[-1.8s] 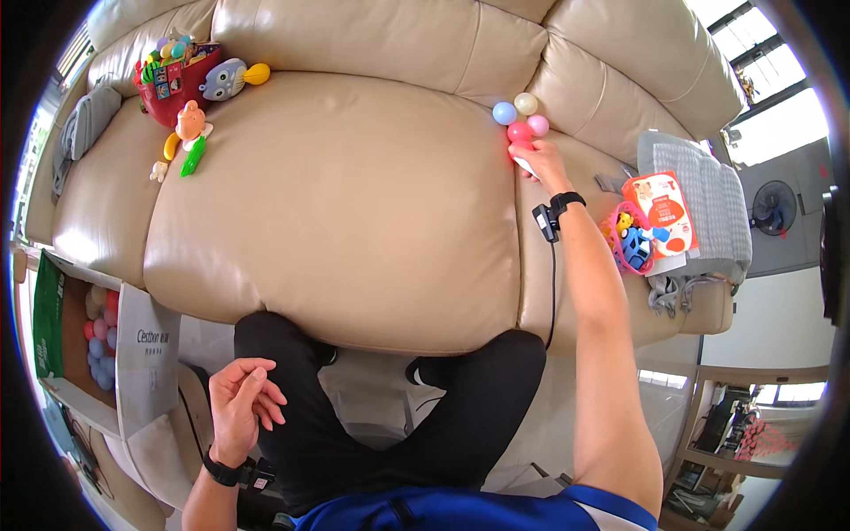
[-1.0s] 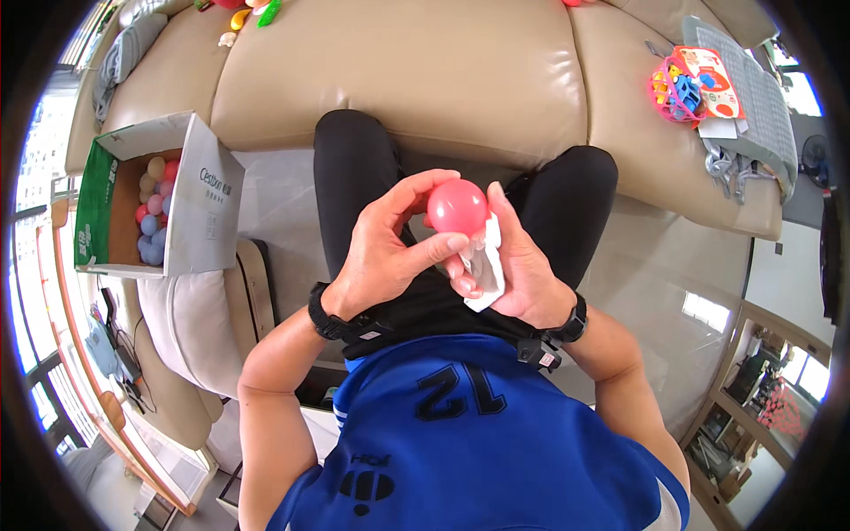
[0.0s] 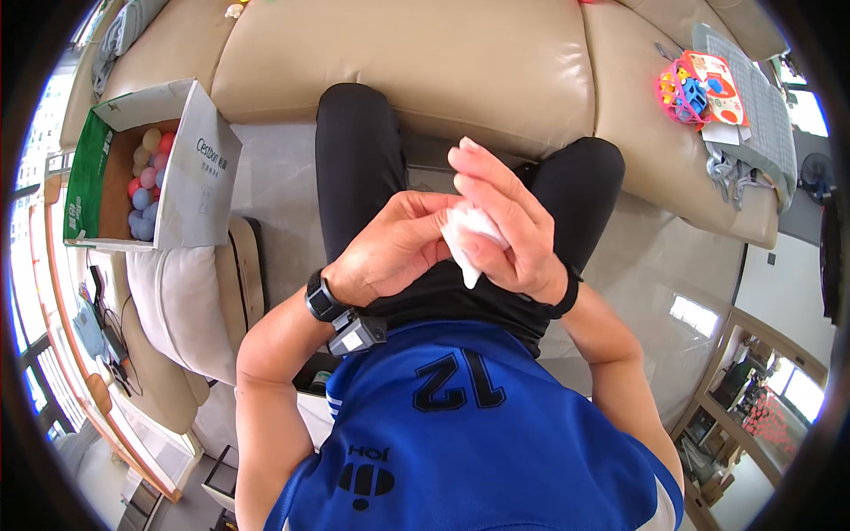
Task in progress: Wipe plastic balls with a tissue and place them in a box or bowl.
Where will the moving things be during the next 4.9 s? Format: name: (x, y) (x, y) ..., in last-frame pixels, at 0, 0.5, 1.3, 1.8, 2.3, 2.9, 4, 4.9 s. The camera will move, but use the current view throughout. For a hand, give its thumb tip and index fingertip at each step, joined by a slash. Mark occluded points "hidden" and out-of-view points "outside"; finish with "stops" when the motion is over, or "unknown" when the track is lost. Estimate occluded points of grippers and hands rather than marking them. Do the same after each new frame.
white tissue: (471, 236) (511, 200) (508, 198) (504, 196) (510, 179) (501, 195) (504, 224) (522, 237)
red plastic ball: (464, 226) (488, 220) (492, 210) (490, 202) (486, 189) (483, 196) (496, 214) (512, 222)
left hand: (462, 214)/(486, 207) (480, 236)/(486, 180) (483, 220)/(488, 179) (471, 203)/(481, 177) (473, 189)/(484, 154) (458, 179)/(494, 172) (494, 234)/(503, 207) (489, 240)/(516, 200)
right hand: (482, 211)/(466, 164) (525, 167)/(476, 140) (522, 153)/(486, 130) (501, 178)/(478, 146) (506, 171)/(505, 120) (478, 192)/(519, 149) (513, 205)/(493, 181) (540, 180)/(501, 170)

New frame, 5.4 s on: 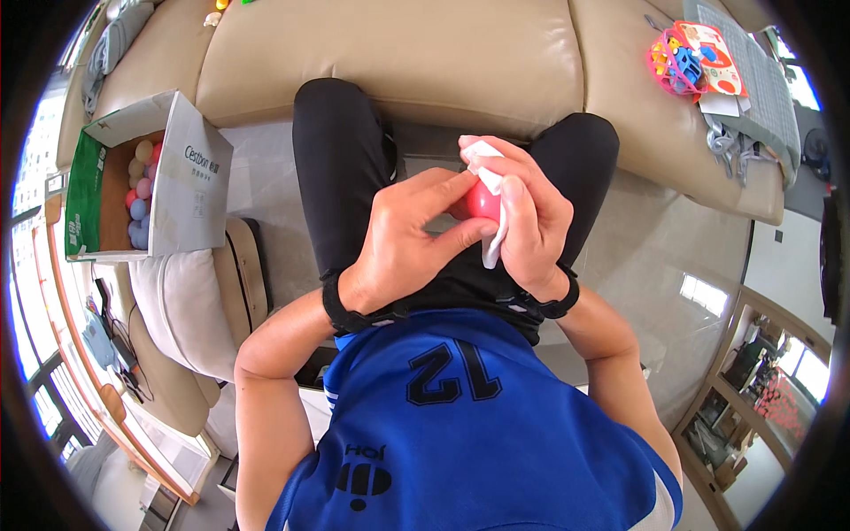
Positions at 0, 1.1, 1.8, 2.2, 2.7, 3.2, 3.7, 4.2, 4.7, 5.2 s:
white tissue: (494, 206) (486, 200) (588, 169) (637, 89) (597, 2) outside (540, 196) (507, 177) (469, 195) (460, 220)
red plastic ball: (487, 200) (475, 221) (97, 222) hidden hidden hidden hidden hidden hidden hidden
red plastic ball: hidden hidden outside outside outside outside (481, 144) (444, 188) (471, 213) (462, 226)
left hand: (486, 230)/(483, 179) (461, 246)/(470, 200) (126, 209)/(135, 169) (292, 125)/(313, 112) (286, 141)/(297, 133) (286, 144)/(296, 139) (451, 179)/(460, 98) (449, 219)/(448, 161) (460, 199)/(482, 211) (473, 217)/(475, 211)
right hand: (504, 183)/(477, 163) (487, 141)/(452, 157) (599, 121)/(580, 117) (647, 58)/(629, 57) outside outside (494, 137)/(470, 153) (552, 126)/(479, 123) (489, 200)/(461, 172) (475, 200)/(451, 168)

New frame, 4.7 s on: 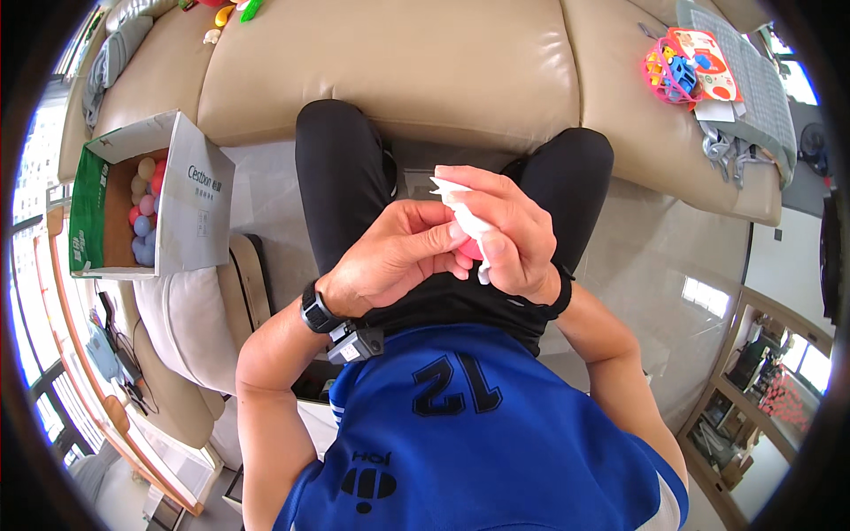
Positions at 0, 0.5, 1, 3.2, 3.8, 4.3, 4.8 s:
white tissue: (469, 222) (460, 245) (486, 224) (502, 207) (485, 226) (500, 215) (499, 215)
red plastic ball: (470, 239) (462, 251) (471, 224) (488, 212) (479, 220) (483, 211) (484, 216)
left hand: (459, 225)/(481, 235) (472, 241)/(474, 234) (471, 237)/(469, 189) (479, 230)/(474, 184) (471, 239)/(485, 197) (479, 238)/(476, 193) (479, 246)/(486, 197)
right hand: (488, 226)/(460, 200) (475, 226)/(451, 195) (499, 179)/(450, 163) (528, 169)/(492, 143) (501, 190)/(474, 165) (522, 173)/(489, 155) (516, 164)/(486, 150)

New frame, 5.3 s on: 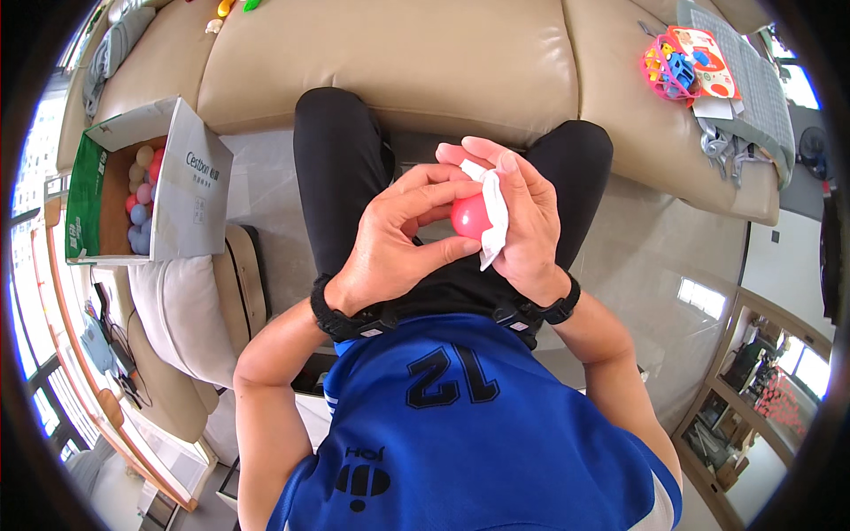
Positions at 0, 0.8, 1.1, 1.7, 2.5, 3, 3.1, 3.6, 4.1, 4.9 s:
white tissue: (493, 212) (574, 176) (640, 115) (594, 17) (590, 53) (496, 232) (493, 208) (476, 220) (475, 208) (500, 235)
red plastic ball: (474, 215) (103, 200) hidden hidden hidden hidden hidden hidden hidden hidden
light pink plastic ball: hidden outside outside outside (560, 11) (446, 181) (423, 171) (474, 202) (475, 219) (476, 246)
left hand: (476, 247)/(481, 187) (114, 227)/(128, 178) (328, 135)/(345, 124) (331, 151)/(337, 147) (348, 153)/(350, 141) (442, 220)/(446, 151) (423, 196)/(421, 144) (460, 207)/(470, 175) (479, 236)/(479, 199) (501, 240)/(508, 226)
right hand: (515, 153)/(468, 140) (599, 133)/(563, 124) (640, 75)/(618, 73) outside (567, 17)/(564, 36) (489, 166)/(452, 202) (517, 147)/(470, 163) (491, 170)/(471, 125) (479, 226)/(471, 178) (517, 245)/(494, 205)

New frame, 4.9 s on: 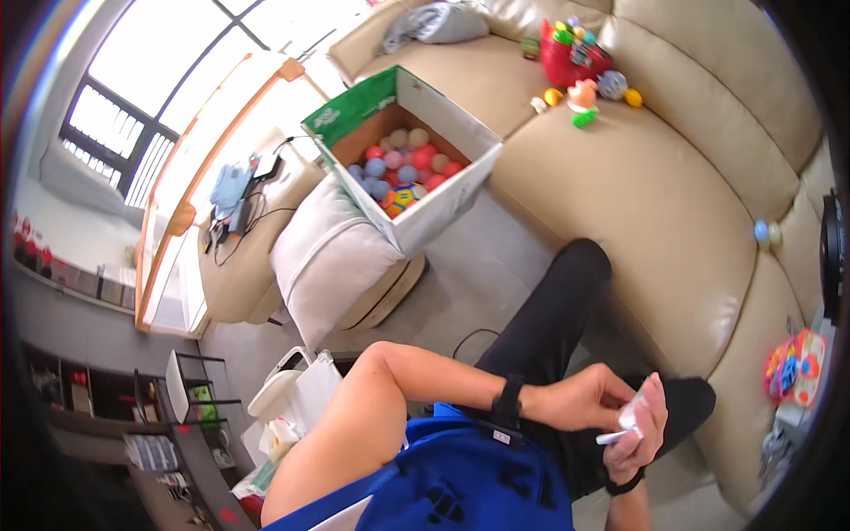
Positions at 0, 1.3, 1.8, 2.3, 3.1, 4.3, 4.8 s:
white tissue: (626, 419) (618, 428) (643, 402) (635, 402) (639, 386) (636, 386) (640, 397)
light pink plastic ball: (630, 416) hidden (649, 403) (653, 394) (660, 381) (666, 380) (660, 389)
left hand: (623, 422)/(630, 417) (615, 427)/(621, 423) (626, 411)/(641, 401) (626, 404)/(644, 390) (619, 393)/(646, 353) (622, 396)/(639, 361) (605, 415)/(633, 375)
right hand: (630, 431)/(636, 400) (642, 421)/(626, 392) (670, 393)/(653, 367) (654, 399)/(649, 368) (667, 365)/(650, 342) (653, 384)/(655, 356) (665, 368)/(641, 347)

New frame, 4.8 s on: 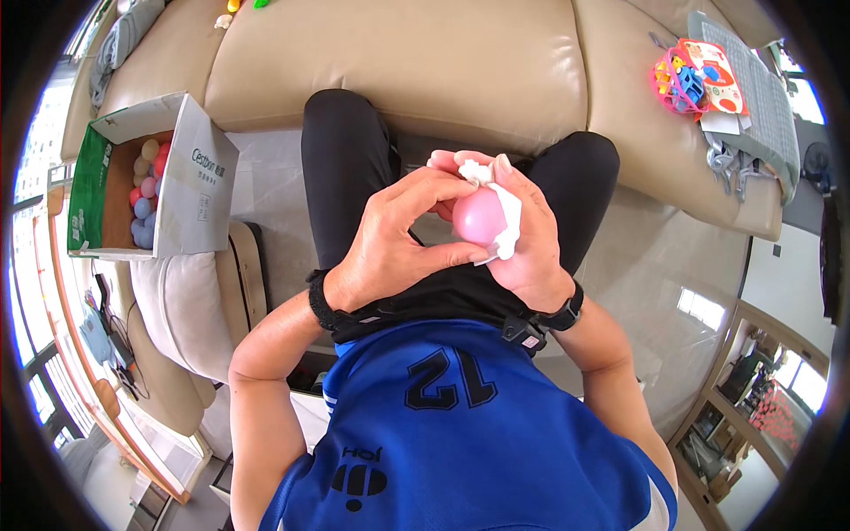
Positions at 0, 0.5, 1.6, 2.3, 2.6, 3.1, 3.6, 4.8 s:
white tissue: (503, 212) (465, 231) (479, 194) (524, 206) (517, 202) (542, 177) (620, 92) (589, 27)
light pink plastic ball: (479, 216) hidden (463, 205) (503, 233) (491, 234) (93, 220) hidden hidden
left hand: (478, 256)/(476, 192) (471, 231)/(471, 199) (462, 241)/(472, 183) (485, 264)/(501, 220) (478, 274)/(486, 218) (110, 229)/(113, 190) (313, 118)/(340, 109) (353, 134)/(365, 129)
right hand: (512, 158)/(458, 155) (470, 224)/(457, 189) (514, 162)/(468, 145) (530, 164)/(487, 158) (517, 160)/(479, 160) (557, 133)/(522, 129) (629, 68)/(606, 61) (570, 8)/(570, 1)

